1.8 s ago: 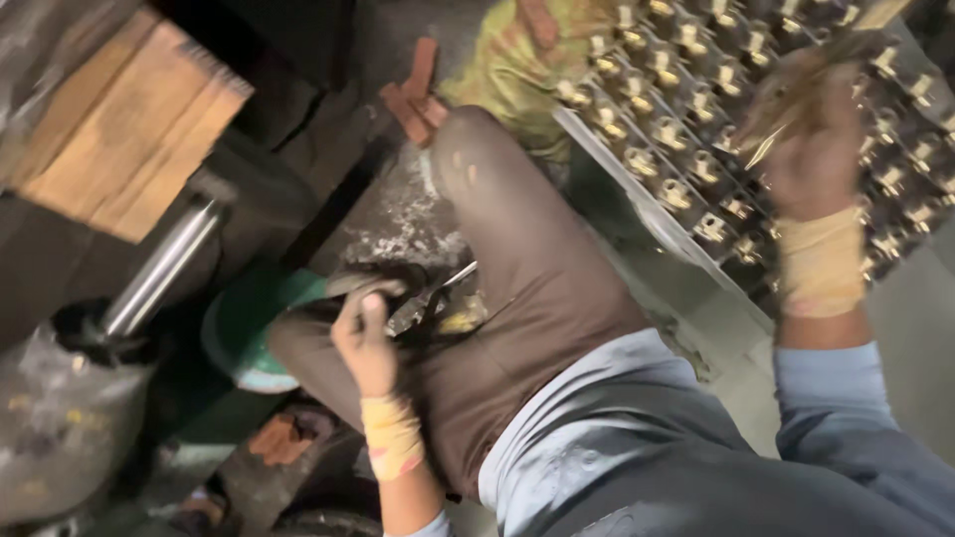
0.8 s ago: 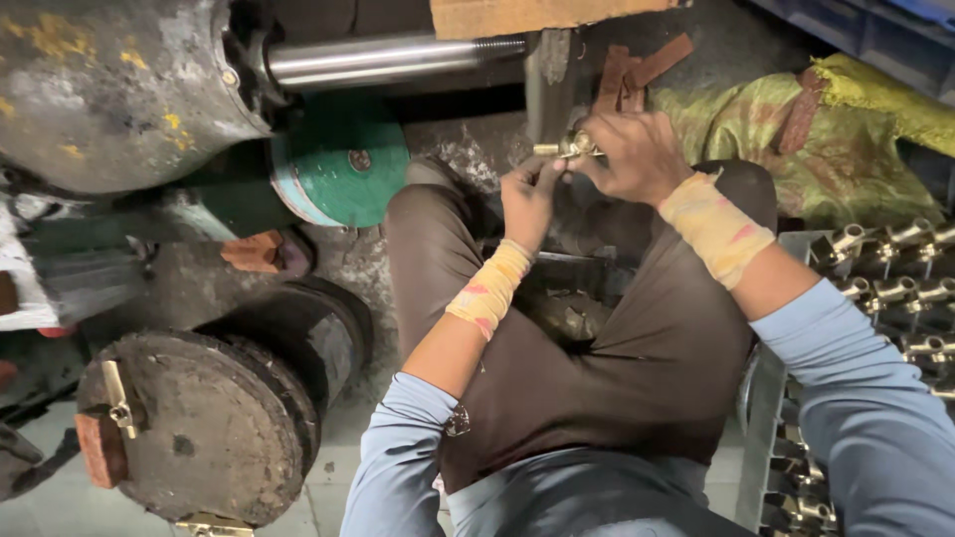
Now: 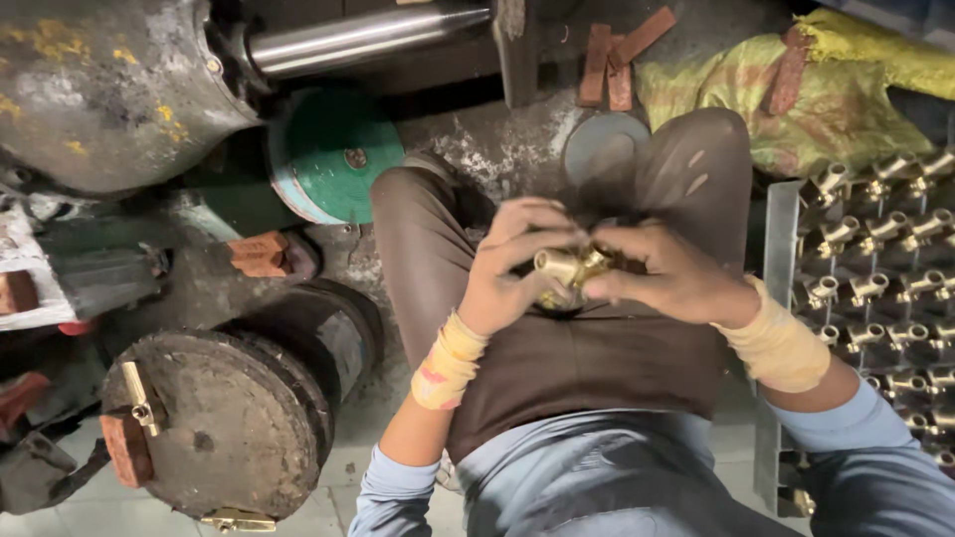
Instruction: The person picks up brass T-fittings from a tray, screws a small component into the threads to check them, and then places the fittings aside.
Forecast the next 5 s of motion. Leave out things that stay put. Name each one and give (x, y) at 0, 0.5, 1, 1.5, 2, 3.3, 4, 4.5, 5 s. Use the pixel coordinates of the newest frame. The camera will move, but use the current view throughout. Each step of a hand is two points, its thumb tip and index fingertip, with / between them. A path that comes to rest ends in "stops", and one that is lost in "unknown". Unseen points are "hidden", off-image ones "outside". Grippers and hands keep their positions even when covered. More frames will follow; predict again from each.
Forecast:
brass T-fitting: (575, 267) (572, 173) (546, 144) (545, 162) (643, 247) outside stops
brass T-fitting: hidden hidden hidden hidden hidden outside (668, 217) (534, 153) (550, 155)
left hand: (565, 276)/(569, 228) (574, 192)/(566, 174) (547, 158)/(545, 167) (547, 168)/(542, 183) (691, 279)/(674, 243) (604, 206)/(598, 197) (586, 249)/(589, 227) (530, 166)/(533, 163) (525, 180)/(533, 180)
right hand: (582, 281)/(578, 257) (579, 181)/(589, 146) (552, 149)/(564, 126) (545, 150)/(548, 173) (693, 286)/(673, 245) outside (662, 242)/(682, 210) (552, 156)/(548, 127) (538, 177)/(561, 162)

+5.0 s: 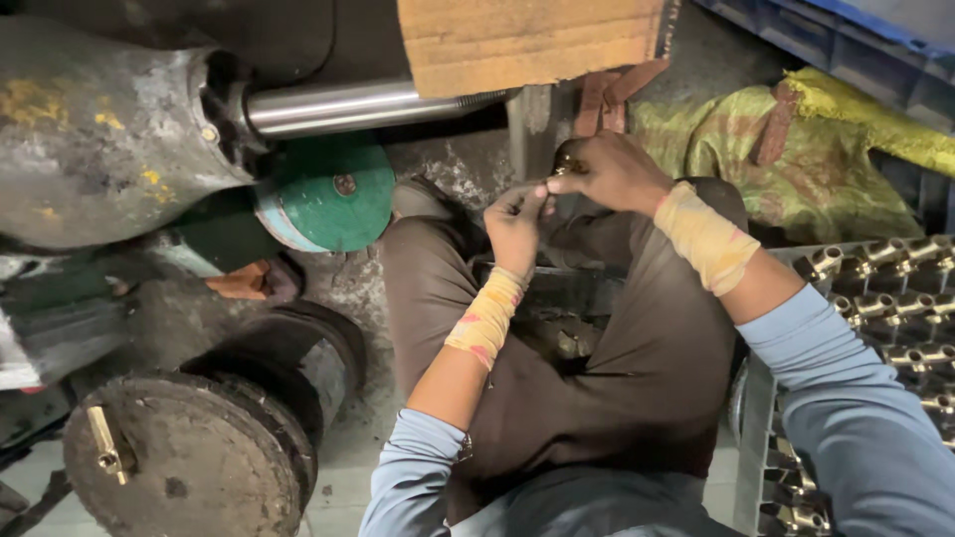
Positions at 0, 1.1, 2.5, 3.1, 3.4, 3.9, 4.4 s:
brass T-fitting: (567, 166) (568, 194) (638, 325) outside outside outside hidden
brass T-fitting: outside outside outside outside outside outside (733, 232)
left hand: (542, 189)/(549, 189) (579, 213)/(568, 194) (600, 290)/(596, 266) (603, 249)/(614, 228) (577, 240)/(585, 221) (605, 253)/(606, 234) (634, 242)/(632, 220)
right hand: (555, 187)/(577, 172) (588, 193)/(587, 159) (688, 314)/(655, 326) outside outside outside (697, 235)/(716, 202)

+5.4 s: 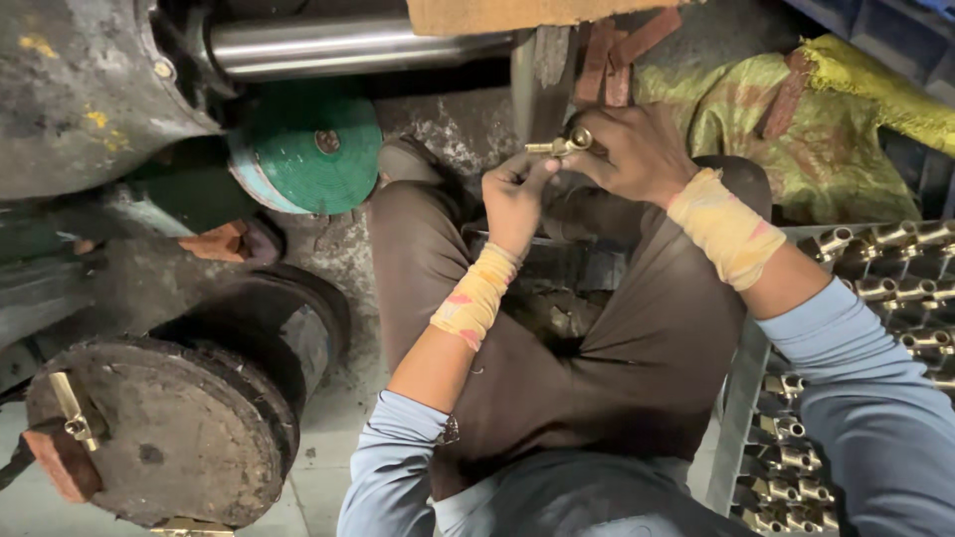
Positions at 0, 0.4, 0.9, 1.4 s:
brass T-fitting: (564, 143) (557, 152) (610, 273) (584, 170)
left hand: (552, 161)/(555, 166) (547, 163)/(550, 171) (571, 279)/(597, 228) (557, 182)/(562, 165)
right hand: (564, 160)/(585, 131) (561, 160)/(569, 152) (609, 296)/(607, 241) (584, 178)/(607, 141)

